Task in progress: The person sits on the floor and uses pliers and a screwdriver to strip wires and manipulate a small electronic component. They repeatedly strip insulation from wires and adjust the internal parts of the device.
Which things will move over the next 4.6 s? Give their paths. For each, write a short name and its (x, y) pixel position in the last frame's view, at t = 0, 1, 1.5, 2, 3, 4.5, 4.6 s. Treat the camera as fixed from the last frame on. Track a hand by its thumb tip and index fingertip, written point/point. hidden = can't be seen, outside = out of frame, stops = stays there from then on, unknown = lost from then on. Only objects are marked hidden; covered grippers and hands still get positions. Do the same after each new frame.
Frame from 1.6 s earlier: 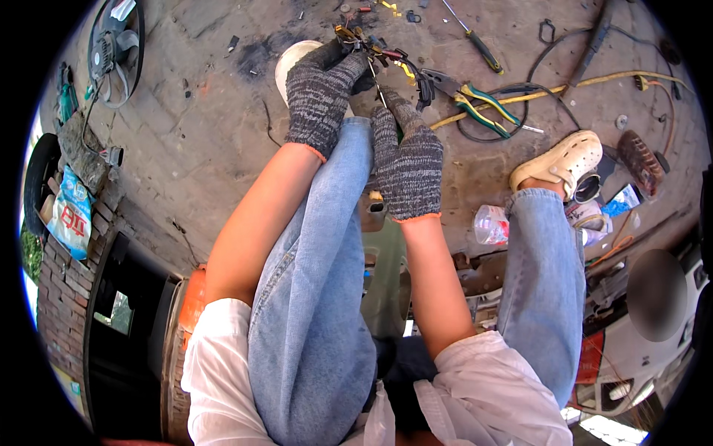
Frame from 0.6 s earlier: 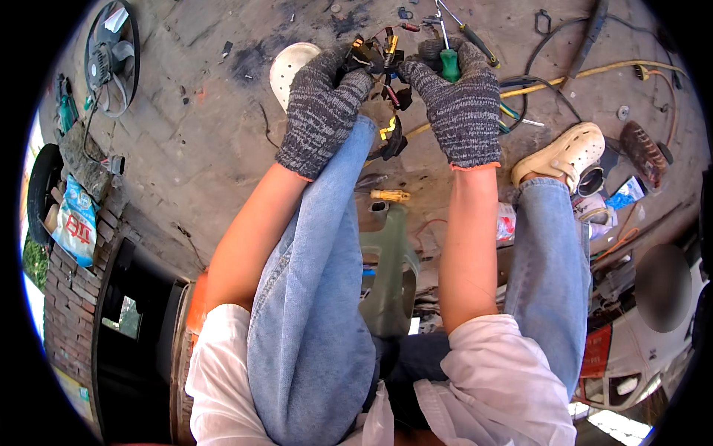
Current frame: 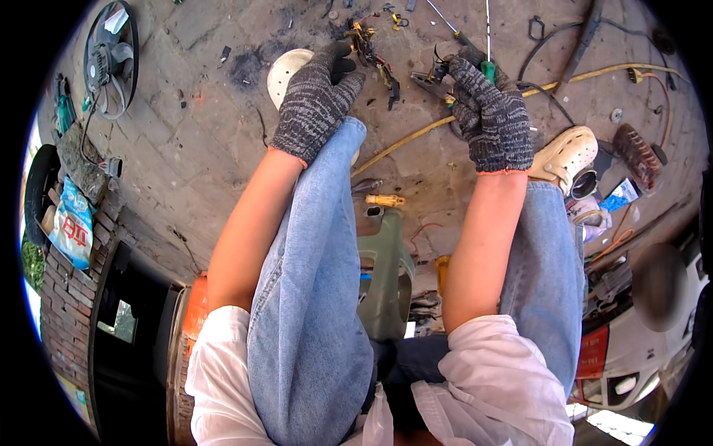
green-handled screwdriver: (488, 60) (436, 85) (392, 72) (383, 91) (375, 78) (366, 79) (381, 73)
black and yellow wiring assembly: (370, 54) (377, 55) (370, 35) (452, 8) stops
small black electronic component with brass contacts: (439, 69) (381, 46) (346, 69) (369, 66) stops
left hand: (352, 74)/(348, 53) (371, 54)/(372, 42) (338, 83)/(340, 73) (361, 67)/(357, 61) (359, 64)/(353, 62) (360, 63)/(356, 57) (361, 61)/(359, 54)
right hand: (460, 66)/(462, 58) (439, 100)/(432, 96) (398, 78)/(402, 77) (391, 109)/(390, 97) (374, 104)/(379, 87) (371, 95)/(373, 80) (384, 96)/(386, 81)

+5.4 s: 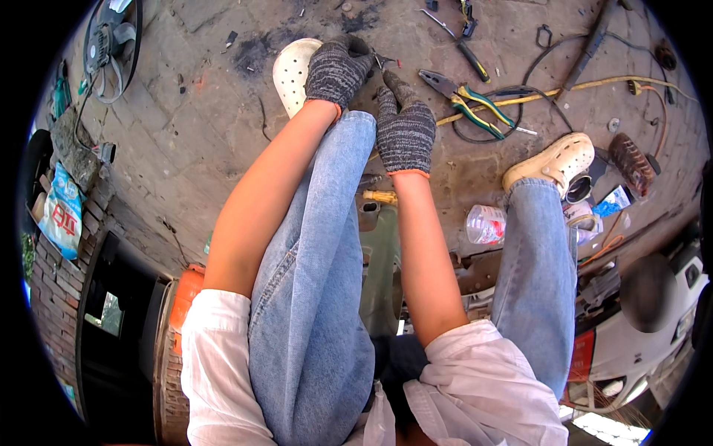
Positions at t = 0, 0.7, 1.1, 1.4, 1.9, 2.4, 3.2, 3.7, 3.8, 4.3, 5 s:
green-handled screwdriver: (383, 71) (387, 65) (400, 64) (395, 73) (395, 73) (391, 73) (394, 75) (391, 76) (393, 76) (391, 72) (421, 80)
small black electronic component with brass contacts: (377, 60) (382, 59) (384, 65) (384, 66) (388, 66) (387, 68) (387, 66) (385, 67) (386, 67) (383, 64) (404, 70)
left hand: (368, 57)/(361, 49) (377, 57)/(370, 52) (375, 56)/(368, 52) (379, 59)/(372, 51) (380, 60)/(375, 54) (378, 58)/(375, 55) (379, 60)/(377, 59) (377, 61)/(375, 59) (376, 61)/(374, 58) (374, 56)/(375, 53) (396, 68)/(401, 60)
right hand: (387, 91)/(390, 78) (389, 71)/(400, 74) (402, 84)/(403, 71) (402, 94)/(403, 82) (401, 92)/(402, 80) (394, 84)/(400, 76) (397, 91)/(401, 83) (393, 92)/(398, 81) (392, 91)/(397, 81) (390, 89)/(396, 80) (406, 78)/(407, 82)

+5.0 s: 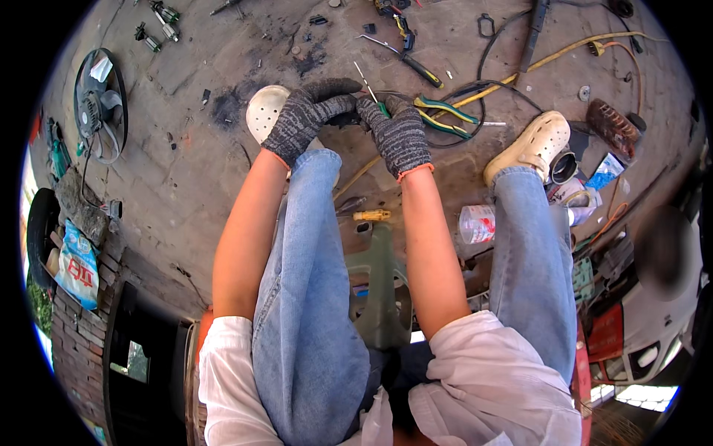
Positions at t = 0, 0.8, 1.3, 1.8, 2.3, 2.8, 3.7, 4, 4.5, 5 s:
green-handled screwdriver: (377, 101) (363, 117) (357, 110) (356, 107) (363, 106) (355, 100) (356, 103) (355, 107) (346, 102) (344, 102)
small black electronic component with brass contacts: (358, 97) (349, 94) (344, 94) (349, 92) (347, 96) (346, 93) stops
left hand: (347, 98)/(353, 88) (343, 93)/(337, 92) stops
right hand: (361, 104)/(366, 106) (365, 131)/(370, 124) (363, 119)/(368, 112) (355, 117)/(366, 115) (362, 122)/(368, 106) (360, 119)/(362, 104) (360, 121)/(362, 108) (361, 122)/(362, 110) (354, 123)/(354, 110) (349, 126)/(349, 109)

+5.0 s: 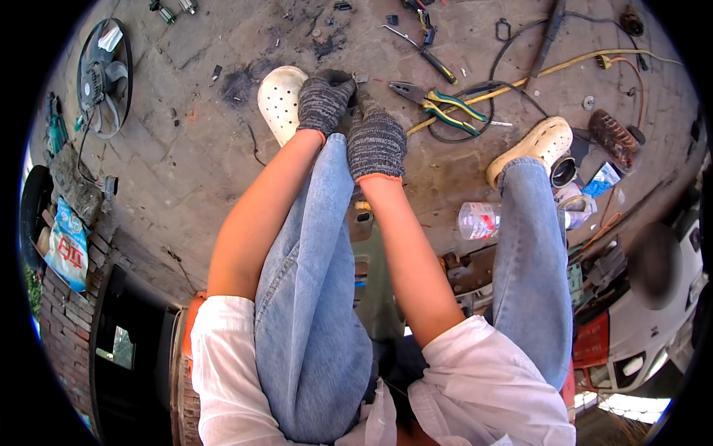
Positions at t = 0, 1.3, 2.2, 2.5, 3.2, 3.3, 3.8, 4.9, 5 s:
green-handled screwdriver: (359, 89) (360, 88) (358, 82) (359, 94) (360, 90) (367, 87) (363, 88) (383, 84) (353, 78)
right hand: (362, 113)/(362, 96) (365, 104)/(368, 94) (359, 105)/(361, 88) (363, 109)/(365, 96) (367, 105)/(371, 99) (369, 104)/(373, 97) (370, 106)/(370, 101) (382, 85)/(398, 66) (371, 82)/(378, 68)

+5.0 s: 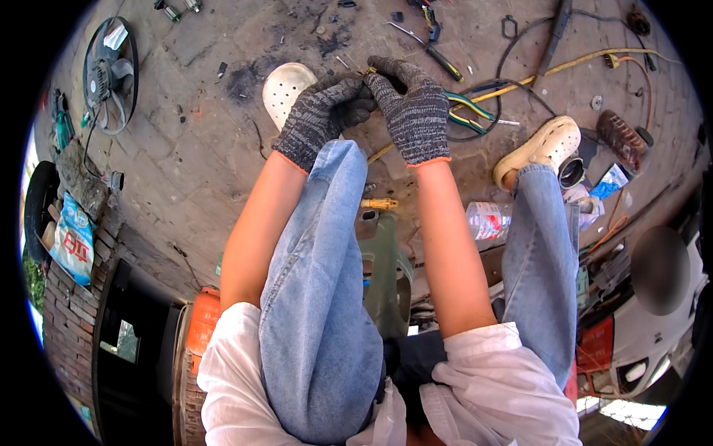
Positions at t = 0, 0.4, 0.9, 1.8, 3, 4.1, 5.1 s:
green-handled screwdriver: (359, 75) hidden hidden hidden (373, 88) (382, 92) (384, 91)
small black electronic component with brass contacts: (369, 71) (364, 71) (372, 84) (376, 106) (307, 78) (353, 63) (353, 60)
left hand: (347, 82)/(359, 78) (363, 93)/(361, 53) (368, 105)/(370, 64) (383, 134)/(369, 82) (318, 96)/(301, 63) (361, 72)/(348, 54) (361, 72)/(353, 54)
right hand: (376, 78)/(383, 65) (378, 78)/(378, 65) (379, 95)/(383, 72) (387, 111)/(389, 92) (377, 109)/(373, 96) (392, 99)/(384, 93) (393, 98)/(384, 94)

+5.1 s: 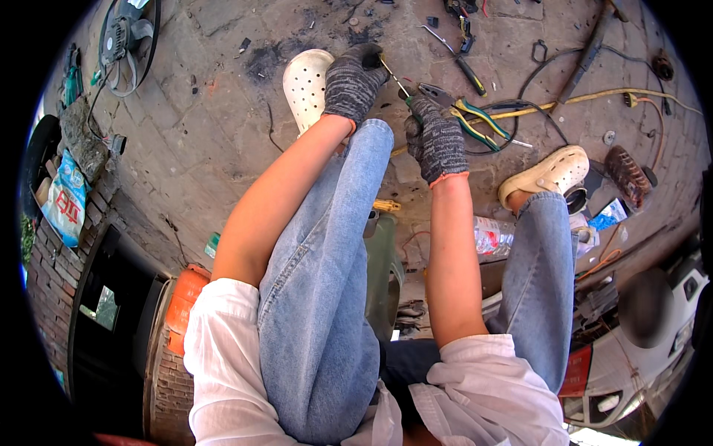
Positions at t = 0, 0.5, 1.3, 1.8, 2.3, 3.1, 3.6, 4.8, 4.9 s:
green-handled screwdriver: (405, 94) (397, 82) (396, 82) (395, 82) (396, 90) (398, 94) (396, 92) (419, 97) (419, 97)
small black electronic component with brass contacts: (379, 57) (386, 65) (383, 64) (379, 61) (379, 59) (392, 74) (392, 72) (397, 83) (396, 85)
left hand: (385, 71)/(379, 51) (385, 72)/(385, 54) (377, 71)/(383, 55) (377, 68)/(378, 52) (376, 70)/(384, 53) (373, 69)/(380, 53) (385, 76)/(385, 62) (388, 85)/(392, 74) (388, 86)/(393, 75)
right hand: (414, 102)/(406, 96) (404, 99)/(404, 83) (402, 91)/(396, 89) (399, 102)/(400, 88) (400, 97)/(394, 89) (396, 118)/(403, 97) (398, 112)/(402, 94) (429, 109)/(429, 99) (429, 111)/(429, 99)

